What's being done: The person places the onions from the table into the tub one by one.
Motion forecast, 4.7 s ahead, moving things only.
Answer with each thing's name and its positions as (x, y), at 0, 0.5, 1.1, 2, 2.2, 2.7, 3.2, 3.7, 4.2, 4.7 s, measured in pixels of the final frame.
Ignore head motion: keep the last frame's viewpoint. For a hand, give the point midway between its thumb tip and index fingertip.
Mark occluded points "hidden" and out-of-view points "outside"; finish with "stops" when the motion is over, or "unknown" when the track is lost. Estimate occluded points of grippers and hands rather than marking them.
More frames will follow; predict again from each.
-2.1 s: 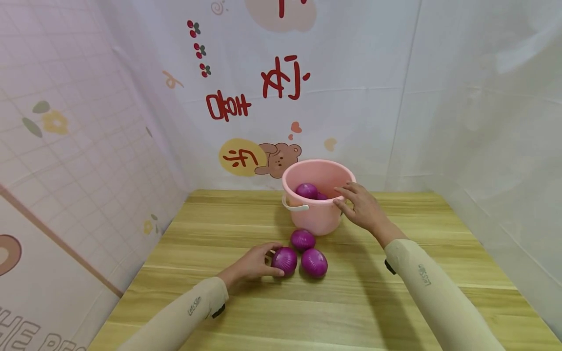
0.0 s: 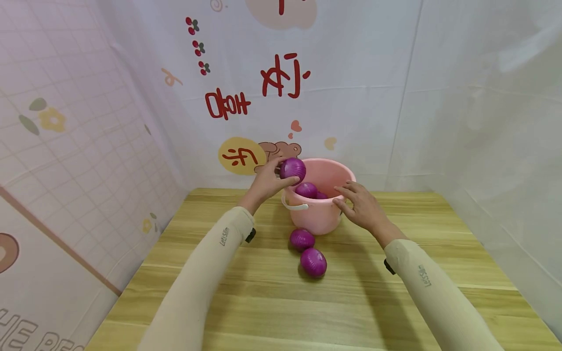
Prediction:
purple onion: (292, 171) (310, 172) (327, 192) stops
purple onion: (302, 239) (302, 239) (302, 239) (302, 239) (302, 239) (302, 239) (302, 239) (299, 239) (284, 230) (269, 204)
left hand: (294, 168) (312, 170) (307, 171) (273, 198) (277, 211) (293, 232) (304, 238) (302, 239) (285, 229) (267, 203)

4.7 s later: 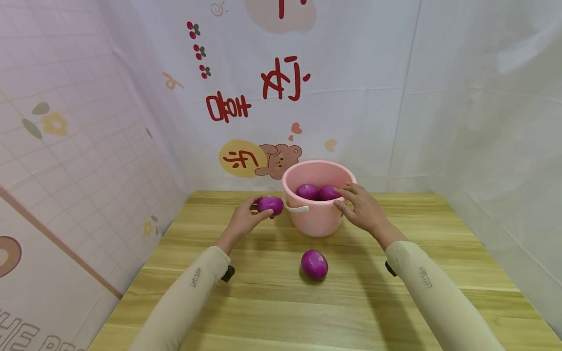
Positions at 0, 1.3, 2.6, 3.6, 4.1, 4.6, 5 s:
purple onion: (270, 206) (302, 171) hidden hidden hidden hidden hidden
left hand: (268, 204) (302, 167) (295, 175) (280, 203) (293, 225) (305, 241) (311, 249)

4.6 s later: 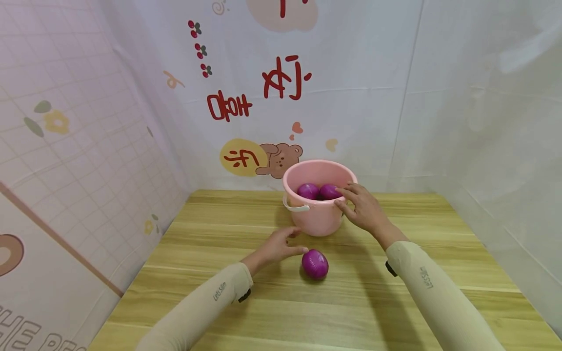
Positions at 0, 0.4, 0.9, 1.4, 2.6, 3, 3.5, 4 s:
purple onion: (315, 264) (315, 264) (315, 264) (315, 265) (315, 230) (314, 213) (314, 189) (316, 178)
left hand: (305, 241) (311, 248) (314, 256) (317, 262) (314, 226) (312, 209) (313, 186) (317, 173)

